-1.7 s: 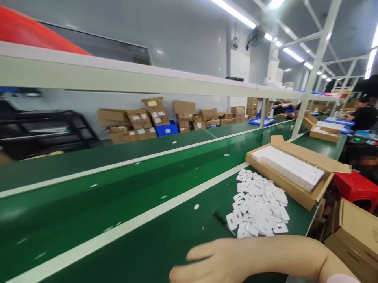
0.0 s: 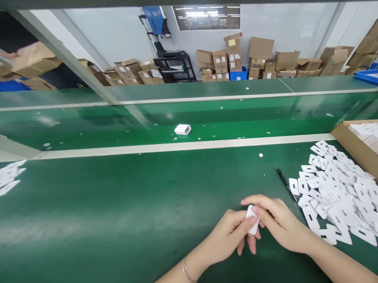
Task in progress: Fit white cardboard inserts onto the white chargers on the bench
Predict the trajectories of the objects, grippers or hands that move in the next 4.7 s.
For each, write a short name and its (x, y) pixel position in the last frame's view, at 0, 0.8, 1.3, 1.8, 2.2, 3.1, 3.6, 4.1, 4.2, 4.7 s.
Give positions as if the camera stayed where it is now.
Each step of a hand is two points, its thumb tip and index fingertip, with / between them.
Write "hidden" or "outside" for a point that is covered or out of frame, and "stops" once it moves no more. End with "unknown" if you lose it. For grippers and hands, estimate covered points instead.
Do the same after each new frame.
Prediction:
white charger: (182, 130) (182, 130) (216, 124) (231, 147) (237, 208) (244, 204) (247, 205) (244, 199) stops
white slotted insert: (252, 219) (264, 213) (259, 213) (253, 213) (264, 199) (245, 209) (248, 208) (245, 203) stops
left hand: (257, 218)/(259, 238) (257, 229)/(258, 222) (246, 120)/(243, 110) (234, 152)/(236, 133) (246, 206)/(236, 195) (243, 215)/(249, 194) (241, 210)/(246, 195) (241, 207)/(245, 191) stops
right hand: (253, 207)/(240, 207) (257, 223)/(259, 216) unknown

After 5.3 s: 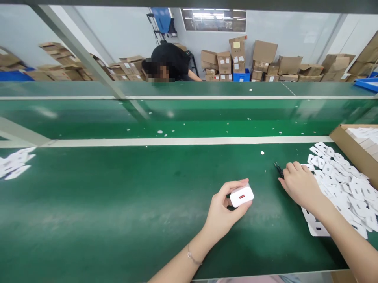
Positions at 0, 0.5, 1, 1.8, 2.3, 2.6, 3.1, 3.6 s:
white charger: (242, 194) (246, 205) (249, 206) (248, 205) (249, 206) (249, 207) (250, 205) (247, 194)
white slotted insert: (242, 197) (245, 203) (249, 206) (248, 205) (249, 204) (249, 205) (250, 204) (248, 197)
black tweezers: (281, 172) (312, 155) (294, 191) (282, 208) (284, 210) (285, 208) (288, 199) (269, 175)
left hand: (248, 202)/(247, 187) (255, 217)/(253, 198) (260, 222)/(256, 201) (259, 224)/(257, 203) (259, 219)/(257, 205) (259, 219)/(255, 204) (261, 219)/(257, 204) (251, 204)/(251, 189)
right hand: (280, 174)/(284, 180) (305, 170)/(296, 162) (280, 194)/(264, 187) (266, 210)/(258, 210) (265, 212)/(254, 207) (267, 211)/(256, 207) (272, 196)/(261, 188) (259, 193)/(251, 179)

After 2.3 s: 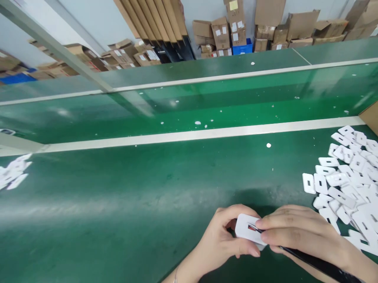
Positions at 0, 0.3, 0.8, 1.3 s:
white charger: (251, 231) (251, 231) (253, 228) (249, 210)
white slotted insert: (251, 229) (251, 228) (253, 226) (251, 213)
black tweezers: (307, 259) (311, 258) (313, 233) (280, 182)
left hand: (266, 261)/(263, 225) (266, 255)/(261, 224) (268, 256)/(263, 224) (255, 222)/(255, 203)
right hand: (275, 246)/(258, 243) (278, 246)/(261, 247) (285, 217)/(268, 209) (265, 208)/(255, 186)

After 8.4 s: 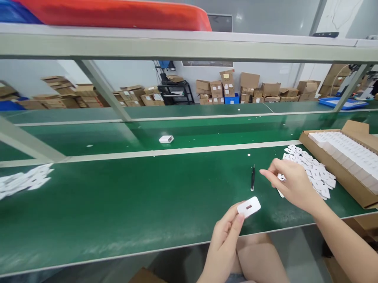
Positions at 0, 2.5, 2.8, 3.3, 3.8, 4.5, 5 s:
white charger: (167, 139) (227, 167) (229, 170) (231, 162) (231, 161) (231, 158) (235, 158)
white slotted insert: (249, 208) (270, 190) (234, 173) (235, 176) (235, 176) (235, 177) (238, 175)
left hand: (245, 211)/(251, 200) (235, 177)/(227, 168) (236, 178)/(234, 170) (233, 182)/(237, 168) (232, 178)/(237, 169) (232, 184)/(239, 171) (234, 175)/(232, 164)
right hand: (262, 170)/(264, 178) (270, 198)/(264, 187) (237, 178)/(229, 167) (238, 181)/(230, 167) (237, 173)/(230, 168) (238, 176)/(232, 169) (240, 172)/(236, 164)

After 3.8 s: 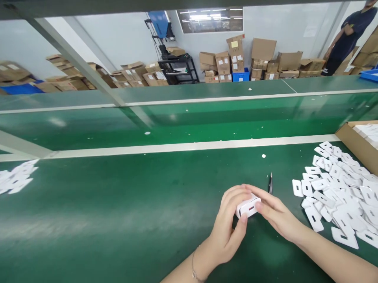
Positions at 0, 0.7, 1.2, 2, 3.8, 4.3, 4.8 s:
white charger: (248, 206) (250, 213) (255, 193) (248, 199) outside hidden hidden
white slotted insert: (250, 208) (252, 218) (254, 204) (255, 206) hidden hidden hidden
left hand: (245, 216)/(255, 199) (246, 231)/(258, 206) (249, 204)/(244, 180) (251, 207)/(246, 184) unknown
right hand: (255, 203)/(242, 187) (257, 217)/(246, 197) (259, 202)/(252, 184) (259, 200)/(249, 199) (365, 152)/(366, 147) (365, 146)/(367, 141) (357, 140)/(368, 157)

